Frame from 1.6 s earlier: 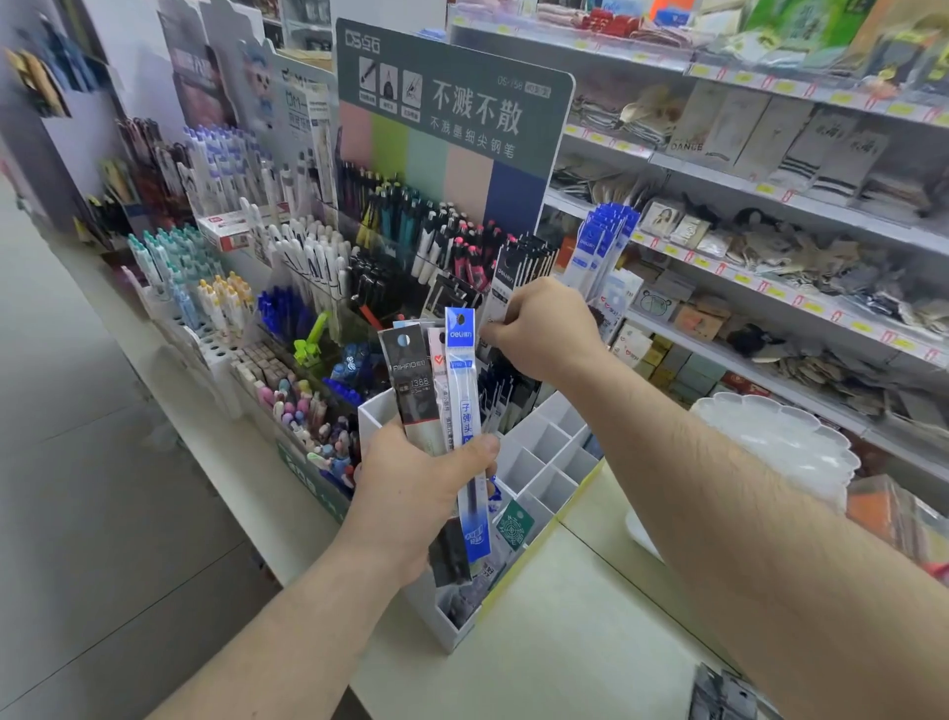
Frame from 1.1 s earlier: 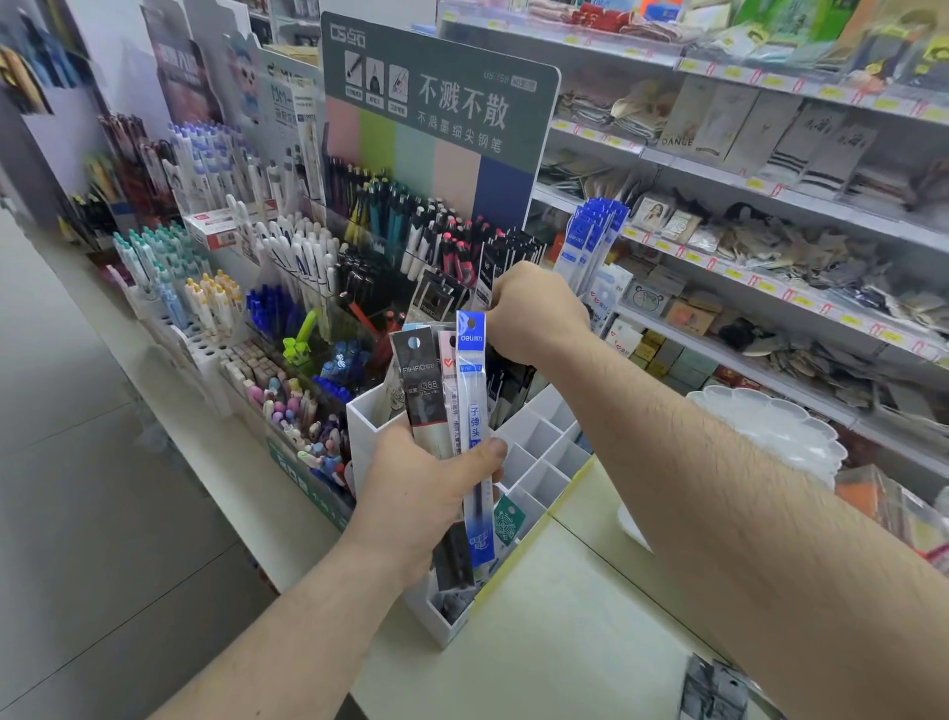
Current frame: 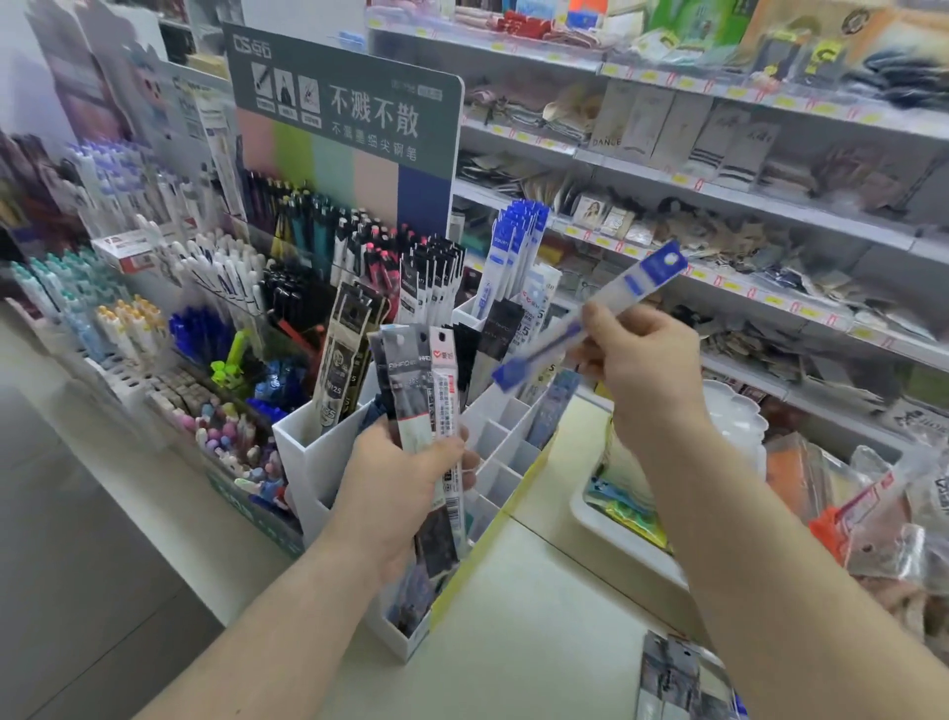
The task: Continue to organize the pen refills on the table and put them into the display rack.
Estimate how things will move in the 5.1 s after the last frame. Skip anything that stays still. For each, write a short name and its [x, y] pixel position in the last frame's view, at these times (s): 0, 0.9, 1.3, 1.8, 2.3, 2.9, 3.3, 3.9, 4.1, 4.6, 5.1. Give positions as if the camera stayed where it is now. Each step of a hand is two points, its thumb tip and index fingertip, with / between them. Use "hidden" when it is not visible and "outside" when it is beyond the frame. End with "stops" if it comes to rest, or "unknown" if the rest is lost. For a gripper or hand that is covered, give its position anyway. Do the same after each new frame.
blue and white refill pack: [590, 316] [490, 271] stops
bunch of black and grey refill packs: [417, 445] [427, 450] [477, 495] [503, 529] [493, 515] [479, 543] [404, 516] [391, 492] [389, 493] [406, 512] [469, 536]
black and grey refill pack: hidden hidden hidden [512, 525] [557, 528] [509, 513] [500, 489] [520, 338] [490, 345] stops
pink-topped white refill pack: [448, 438] [459, 441] [511, 485] [565, 473] [605, 500] [570, 491] [562, 487] [577, 341] [527, 351] [534, 367] [538, 486]
light blue refill pack: hidden hidden hidden hidden [453, 513] [458, 519] [413, 507] [397, 481] [398, 487] [418, 501] [485, 522]
pale pink refill pack: hidden hidden hidden hidden [471, 517] [472, 530] [429, 514] [416, 485] [417, 489] [431, 506] [498, 530]
left hand: [455, 439]/[458, 427] [468, 440]/[471, 422] [521, 489]/[532, 466] [545, 543]/[555, 517] [506, 512]/[511, 490] [505, 527]/[513, 501] [461, 508]/[468, 489] [443, 469]/[453, 457] [446, 471]/[457, 464] [465, 486]/[475, 484] [514, 546]/[527, 528]
right hand: [584, 308]/[577, 328] [492, 276]/[491, 285] [477, 448]/[477, 460] [500, 498]/[524, 494] [571, 480]/[564, 478] [502, 492]/[530, 458] [498, 464]/[505, 477] [525, 326]/[535, 350] [485, 346]/[497, 363] [492, 369]/[498, 383] [477, 496]/[489, 510]

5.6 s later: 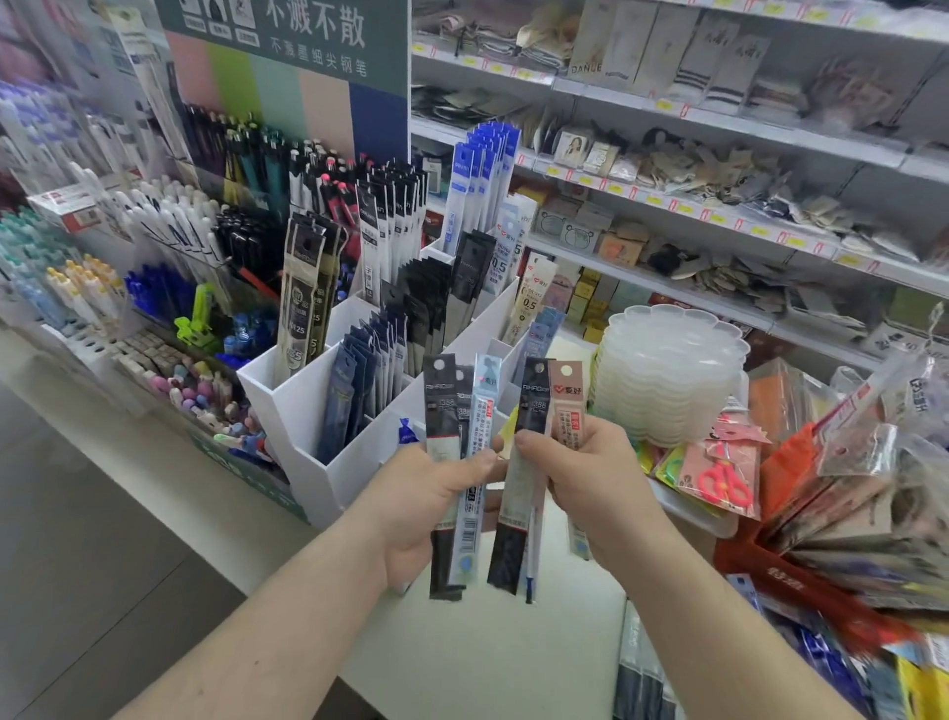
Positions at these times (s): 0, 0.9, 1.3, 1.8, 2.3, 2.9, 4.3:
bunch of black and grey refill packs: [443, 475] [456, 488] [442, 476] [483, 512] [455, 475] [455, 468] [443, 416]
pink-topped white refill pack: [571, 453] [565, 446] [603, 444] [588, 455] [608, 447] [589, 439] [566, 390]
light blue refill pack: [474, 468] [517, 456] [537, 451] [524, 476] [518, 442] [508, 451] hidden
pale pink refill pack: [540, 482] [521, 469] [553, 457] [546, 477] [548, 455] [532, 435] hidden
left hand: [497, 458]/[515, 447] [515, 461]/[511, 448] [466, 436]/[478, 452] [536, 459]/[547, 480] [514, 450]/[503, 435] [540, 444]/[523, 435] [491, 391]/[485, 377]
right hand: [519, 440]/[511, 444] [503, 425]/[512, 440] [550, 407]/[547, 426] [529, 419]/[520, 429] [566, 403]/[559, 426] [544, 403]/[547, 413] [560, 337]/[544, 367]

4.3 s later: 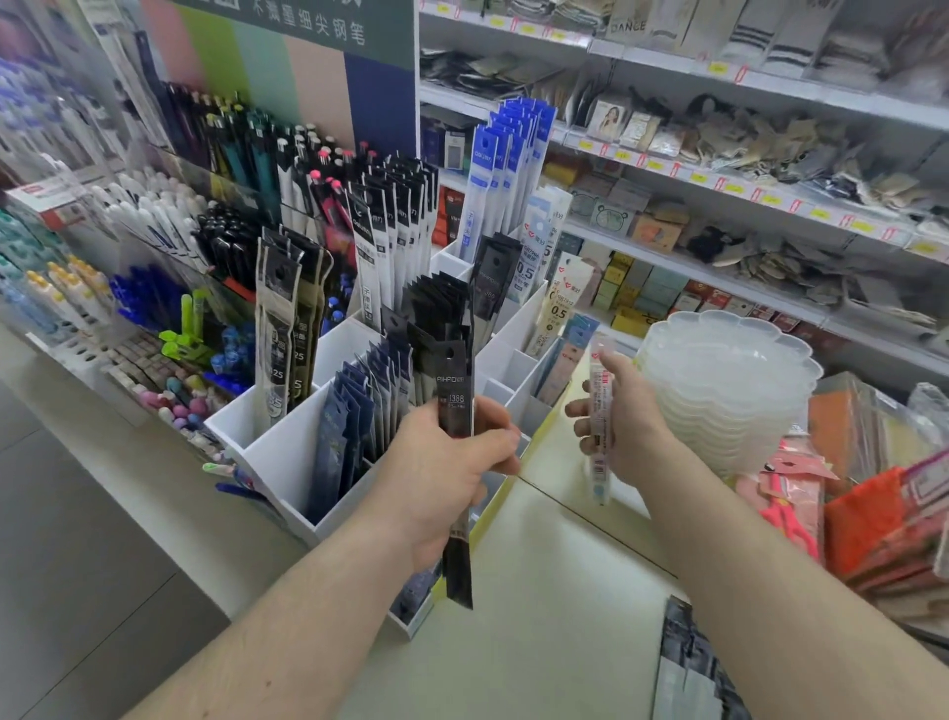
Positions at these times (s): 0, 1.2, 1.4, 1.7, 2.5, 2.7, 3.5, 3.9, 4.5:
bunch of black and grey refill packs: [455, 468] [451, 493] [431, 467] [433, 456] [432, 472] [439, 482] [547, 526] [514, 503] [537, 515]
pale pink refill pack: hidden [552, 433] [603, 360] [633, 303] [560, 375] [559, 376] [565, 399] hidden hidden
left hand: [514, 436]/[506, 423] [520, 485]/[502, 465] [498, 446]/[477, 431] [496, 434]/[480, 416] [486, 446]/[479, 434] [497, 454]/[487, 450] [556, 527]/[590, 528] [540, 485]/[557, 490] [547, 480]/[579, 503]
right hand: [595, 356]/[575, 390] [556, 407]/[561, 425] [616, 344]/[609, 363] [647, 287]/[635, 295] [558, 385]/[553, 393] [555, 386]/[560, 411] [585, 440]/[558, 458] [603, 466]/[580, 489] [572, 452]/[555, 460]

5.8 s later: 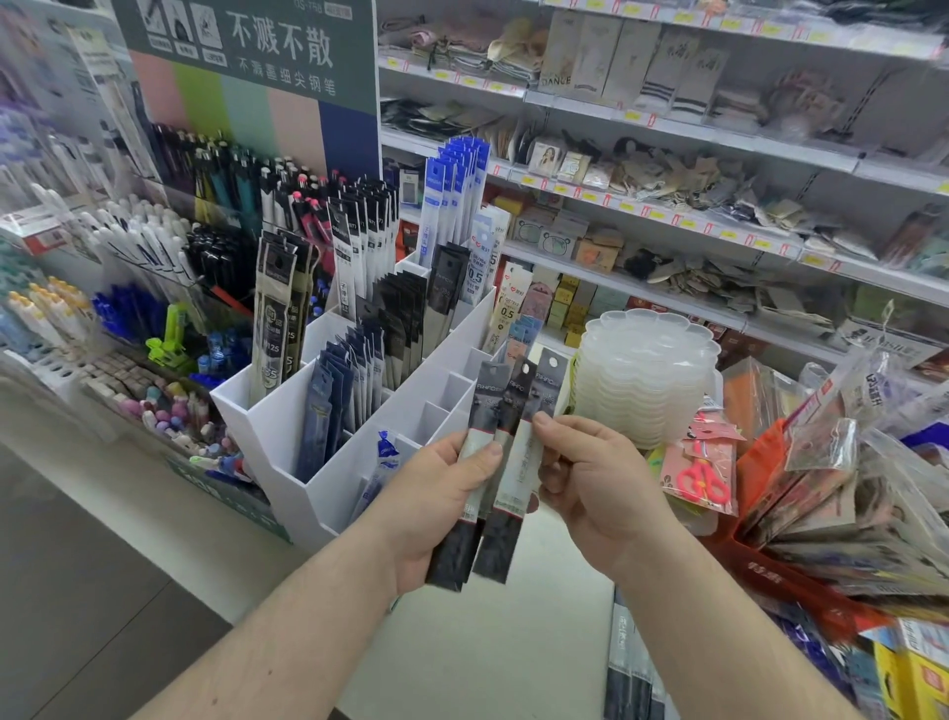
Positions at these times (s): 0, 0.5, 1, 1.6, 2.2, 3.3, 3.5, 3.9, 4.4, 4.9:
bunch of black and grey refill packs: [497, 468] [488, 476] [480, 465] [463, 470] [463, 452] [444, 297] [440, 301] [432, 296] stops
bundle of assorted refill packs: hidden hidden hidden hidden hidden hidden hidden hidden [717, 719] [718, 693]
left hand: [505, 444]/[524, 445] [497, 443]/[522, 450] [463, 427]/[498, 439] [480, 456]/[498, 468] [472, 441]/[484, 474] [417, 416]/[431, 397] [429, 416]/[445, 402] [507, 465]/[522, 458] [596, 590]/[609, 579] [594, 664]/[638, 648]
right hand: [526, 419]/[526, 434] [511, 433]/[520, 435] [502, 419]/[498, 431] [472, 417]/[487, 425] [459, 420]/[465, 449] [427, 313]/[447, 336] [422, 315]/[438, 338] [489, 387]/[491, 398] [693, 592]/[701, 613] [633, 682]/[753, 674]

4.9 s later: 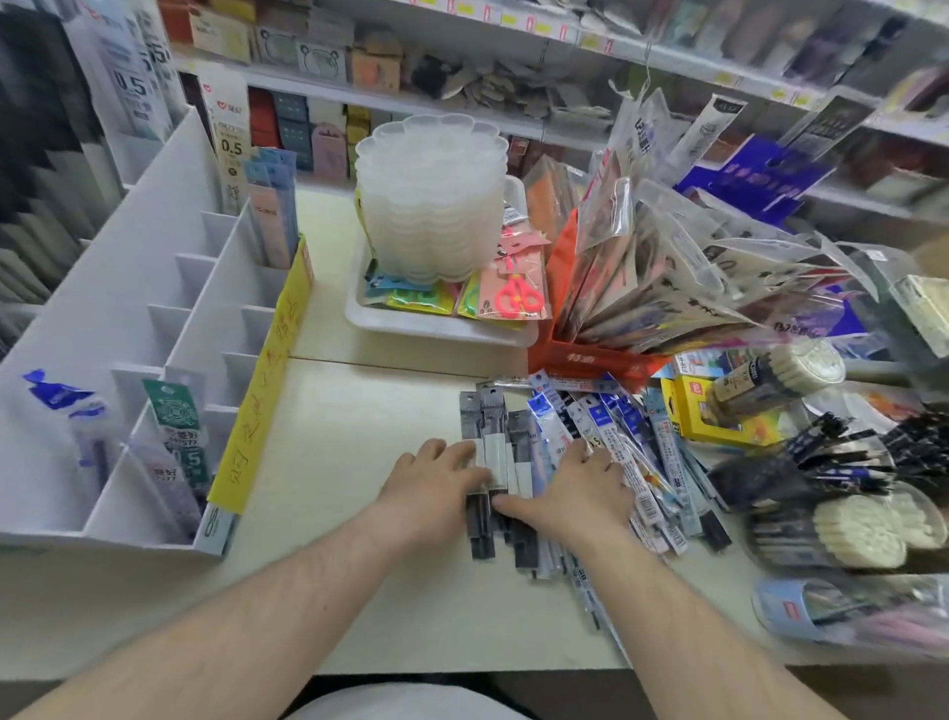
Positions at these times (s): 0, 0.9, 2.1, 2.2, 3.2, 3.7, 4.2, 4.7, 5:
few black and grey refill packs: [483, 472] [426, 482] [365, 383] [369, 372] [362, 437] [304, 431] [238, 423] [165, 384] [61, 410]
bundle of assorted refill packs: [556, 475] [515, 442] [489, 350] [457, 344] [394, 436] [336, 429] [276, 446] [219, 410] [103, 417]
blue and white refill pack: hidden hidden hidden hidden [406, 358] [397, 384] [405, 384] [391, 326] [344, 293]
left hand: [456, 498]/[492, 466] [419, 478]/[405, 455] [385, 376]/[387, 385] [390, 352]/[393, 375] [421, 483]/[394, 427] [376, 431]/[372, 430] [337, 439]/[330, 427] [280, 393]/[276, 372] [201, 405]/[220, 382]
right hand: [492, 497]/[583, 443] [529, 473]/[531, 437] [465, 373]/[480, 327] [428, 381]/[451, 338] unknown

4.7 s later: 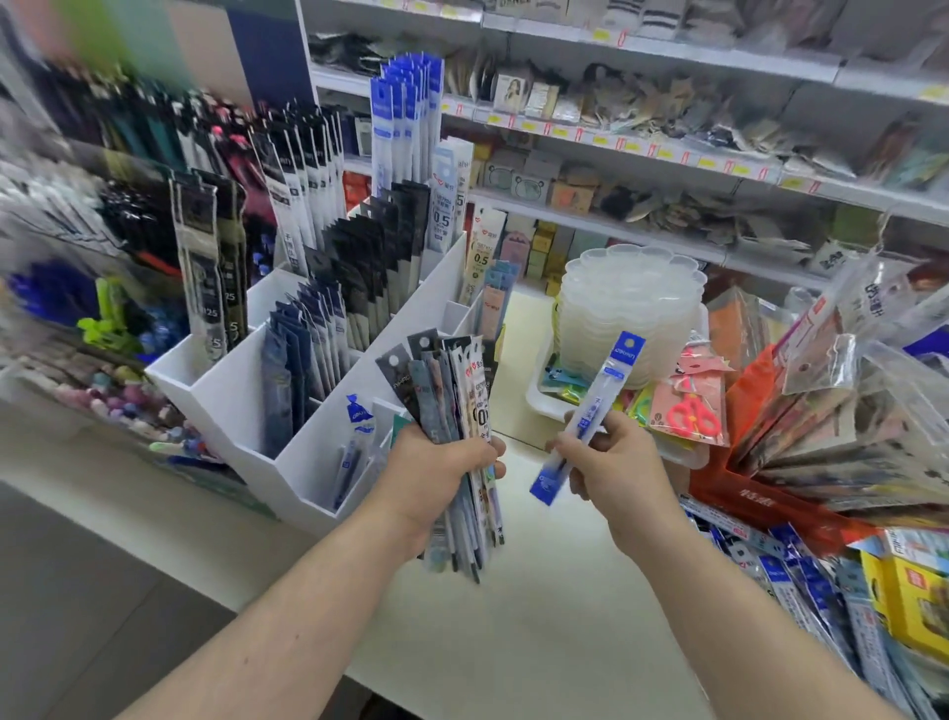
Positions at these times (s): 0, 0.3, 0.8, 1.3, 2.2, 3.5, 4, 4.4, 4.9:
few black and grey refill packs: [418, 423] [381, 426] [250, 382] [297, 293] [279, 292] [428, 434] [419, 439] [427, 441] [441, 449]
bundle of assorted refill packs: [461, 453] [425, 438] [319, 399] [354, 318] [342, 320] [465, 457] [459, 459] [468, 465] [482, 478]
blue and white refill pack: [587, 419] [560, 385] [499, 312] [487, 75] [374, 146] [373, 138] stops
white 0.5 refill pack: hidden hidden hidden hidden hidden [519, 435] [548, 445] [548, 456] [561, 462]
cream 0.5 refill pack: hidden hidden hidden hidden hidden [493, 437] [506, 458] [522, 473] [540, 480]
left hand: [487, 451]/[489, 433] [457, 447]/[465, 432] [374, 389]/[379, 380] [399, 308]/[394, 307] [393, 317]/[403, 296] [488, 455]/[519, 431] [494, 454]/[513, 432] [502, 465]/[510, 445] [512, 481]/[524, 457]
right hand: [557, 435]/[562, 428] [552, 383]/[540, 405] [509, 311]/[494, 323] [487, 96]/[479, 99] [388, 163]/[389, 178] [489, 463]/[493, 436] [523, 454]/[511, 443] [520, 453]/[511, 445] [545, 455]/[523, 447]

